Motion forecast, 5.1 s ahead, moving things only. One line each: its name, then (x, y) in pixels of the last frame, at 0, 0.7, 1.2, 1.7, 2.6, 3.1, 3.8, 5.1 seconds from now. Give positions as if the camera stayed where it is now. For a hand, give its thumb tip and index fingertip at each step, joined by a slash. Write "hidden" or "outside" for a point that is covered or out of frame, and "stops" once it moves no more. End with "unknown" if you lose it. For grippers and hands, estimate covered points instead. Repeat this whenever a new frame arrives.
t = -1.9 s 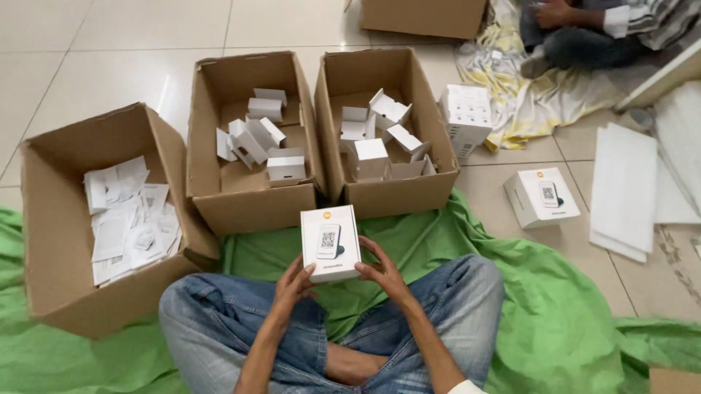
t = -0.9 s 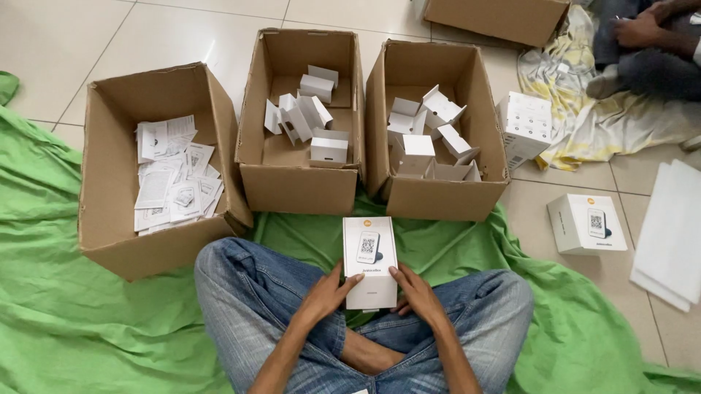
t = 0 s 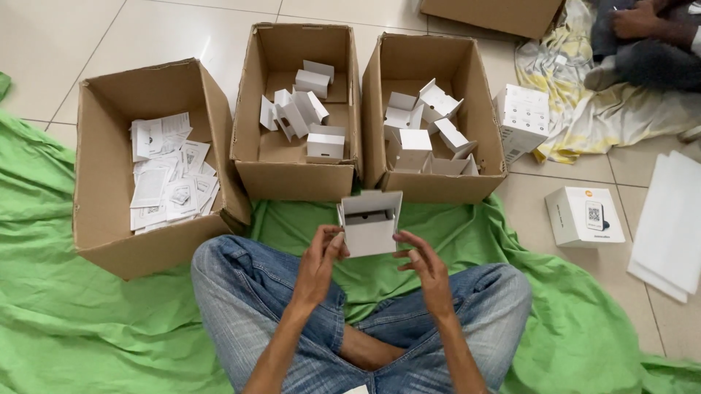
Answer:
white product box with QR picture: (369, 224) (367, 205) (370, 237) (364, 249) (360, 239) (370, 229) stops
white cardboard insert with holes: hidden hidden hidden (361, 257) (361, 257) (360, 257) (366, 254) (450, 140)
left hand: (339, 237)/(345, 235) (352, 227)/(342, 189) (353, 273)/(365, 256) (345, 229)/(348, 221) (350, 269)/(341, 228) (347, 273)/(345, 227) (350, 275)/(344, 230) (363, 259)/(365, 240)
right hand: (413, 253)/(399, 239) (361, 254)/(361, 224) (375, 285)/(378, 266) (369, 286)/(370, 278) (373, 267)/(378, 231) (374, 274)/(369, 238) (380, 275)/(393, 235) (375, 264)/(373, 244)

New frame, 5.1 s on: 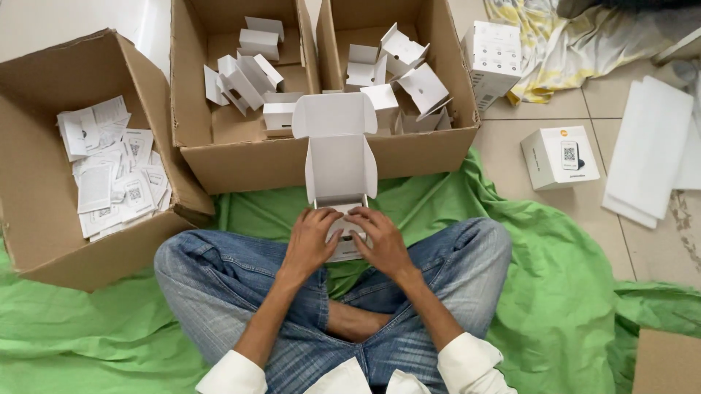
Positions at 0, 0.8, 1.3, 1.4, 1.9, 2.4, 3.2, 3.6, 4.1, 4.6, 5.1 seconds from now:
left hand: (340, 233)/(340, 213) (335, 244)/(338, 229) (335, 242)/(336, 234) (337, 240)/(337, 232) (336, 237)/(338, 221) (334, 236)/(342, 219) (336, 225)/(332, 200) (334, 222)/(323, 194) (328, 219)/(319, 200) (344, 232)/(334, 198) (335, 227)/(329, 207)
right hand: (354, 236)/(348, 216) (352, 244)/(348, 232) (353, 237)/(347, 227) (357, 234)/(351, 220) (358, 232)/(352, 216) (358, 234)/(353, 218) (366, 224)/(365, 207) (369, 222)/(369, 204) (352, 249)/(368, 204) (361, 230)/(379, 198) (368, 227)/(369, 207)

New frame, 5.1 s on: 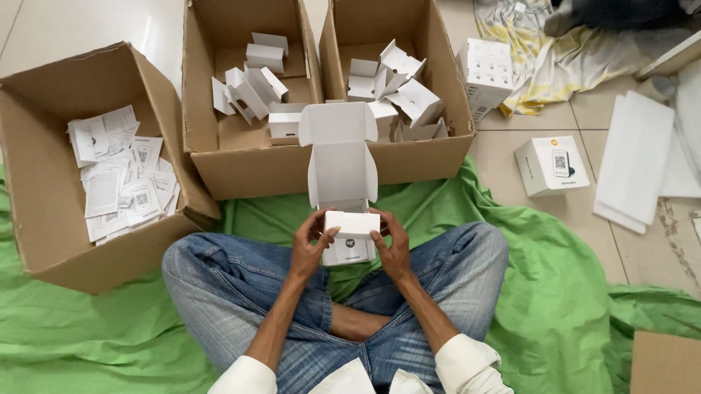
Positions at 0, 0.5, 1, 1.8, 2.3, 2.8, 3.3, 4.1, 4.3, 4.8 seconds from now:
narrow folded white cardboard insert: (352, 224) (327, 190) (258, 128) stops
bunch of white paper leaflets: (349, 248) (349, 248) (349, 248) (349, 248) (352, 248) (352, 245) (359, 247) (340, 229) (357, 216) (345, 230)
left hand: (338, 230)/(332, 211) (308, 213)/(288, 178) (276, 206)/(272, 192) (359, 246)/(354, 215) (359, 240)/(351, 221) (355, 242)/(356, 220) (352, 250)/(360, 229) (342, 237)/(335, 216) (339, 240)/(335, 221) (335, 234)/(326, 217)
right hand: (370, 229)/(371, 211) (338, 213)/(348, 186) (321, 183)/(311, 168) (364, 238)/(358, 236) (365, 237)/(359, 234) (371, 229)/(364, 223) (371, 229)/(364, 222) (357, 234)/(358, 222) (371, 222)/(372, 214) (358, 236)/(359, 230)

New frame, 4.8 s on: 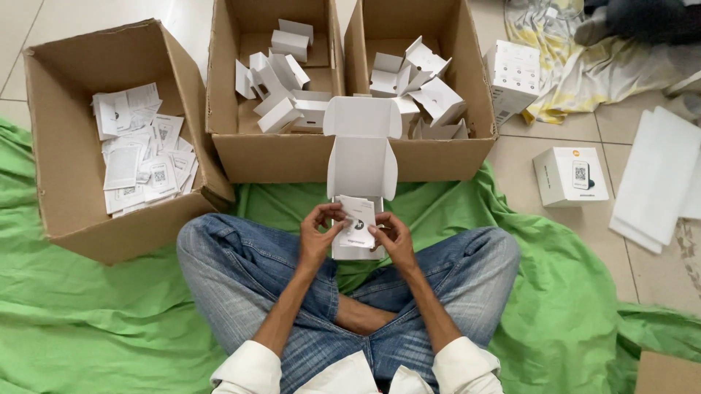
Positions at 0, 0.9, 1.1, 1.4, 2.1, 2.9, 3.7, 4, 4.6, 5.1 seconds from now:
white product box with QR picture: (360, 193) (360, 193) (360, 193) (360, 193) (355, 196) (365, 211) (365, 222) stops
bunch of white paper leaflets: (356, 222) (283, 207) (225, 193) (185, 163) stops
left hand: (348, 224)/(340, 207) (246, 224)/(232, 212) (172, 218)/(174, 211) (106, 210)/(93, 196) (333, 191)/(320, 167) (344, 219)/(336, 176) (345, 223)/(337, 194) (355, 235)/(337, 196) (345, 227)/(335, 218) (345, 228)/(340, 232)
right hand: (371, 228)/(372, 223) (264, 229)/(270, 194) (193, 215)/(185, 204) (167, 186)/(165, 157) (409, 179)/(401, 171) (376, 213)/(379, 185) (386, 226)/(390, 194) (376, 224)/(392, 190) (382, 230)/(394, 221) (381, 235)/(392, 224)

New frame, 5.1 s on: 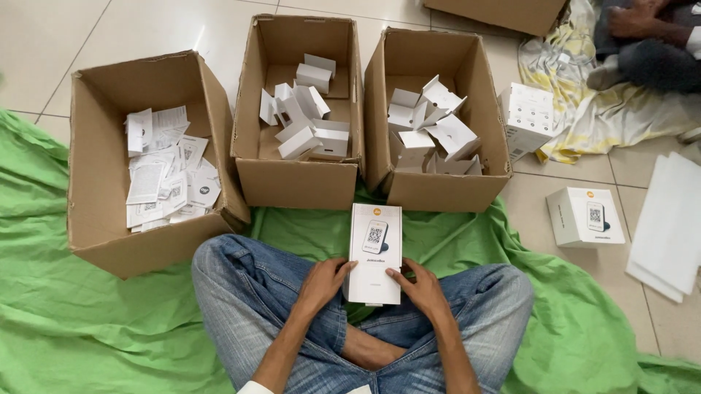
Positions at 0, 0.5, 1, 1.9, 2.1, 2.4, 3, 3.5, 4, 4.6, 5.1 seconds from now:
white product box with QR picture: (375, 253) (375, 254) (375, 249) (384, 219) (386, 239) (370, 255) (183, 310) outside hidden hidden hidden
left hand: (353, 263)/(348, 267) (355, 271)/(351, 260) (363, 276)/(348, 252) (357, 228)/(354, 213) (355, 259)/(351, 242) (353, 294)/(350, 269) (198, 361)/(149, 325) outside unknown
right hand: (389, 271)/(399, 260) (389, 283)/(400, 261) (386, 282)/(398, 262) (407, 236)/(410, 221) (421, 240)/(411, 234) (378, 274)/(397, 240) (239, 308)/(238, 261) outside unknown

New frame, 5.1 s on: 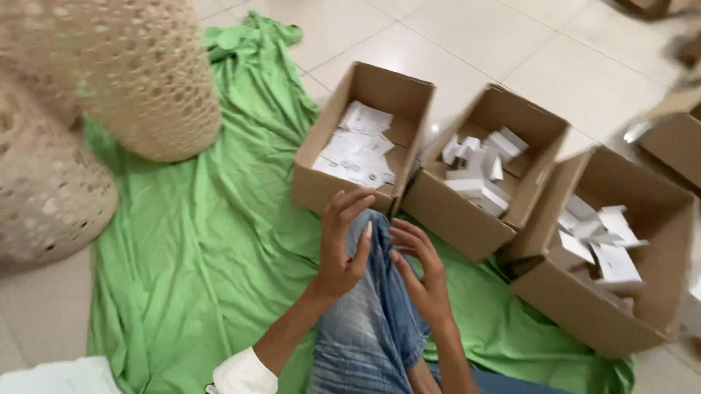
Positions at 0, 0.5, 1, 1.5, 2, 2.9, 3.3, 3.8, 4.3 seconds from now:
white product box with QR picture: outside outside outside outside outside outside (662, 309) (496, 269) (486, 272)
left hand: (366, 226)/(369, 196) (522, 282)/(542, 258) outside outside/(658, 385) outside/(683, 387) outside (626, 331)/(621, 286) (475, 277)/(474, 253) (471, 277)/(463, 263)
right hand: (393, 254)/(391, 231) (564, 308)/(570, 291) outside outside outside outside (664, 358)/(680, 349) (509, 300)/(523, 288) (503, 295)/(509, 294)

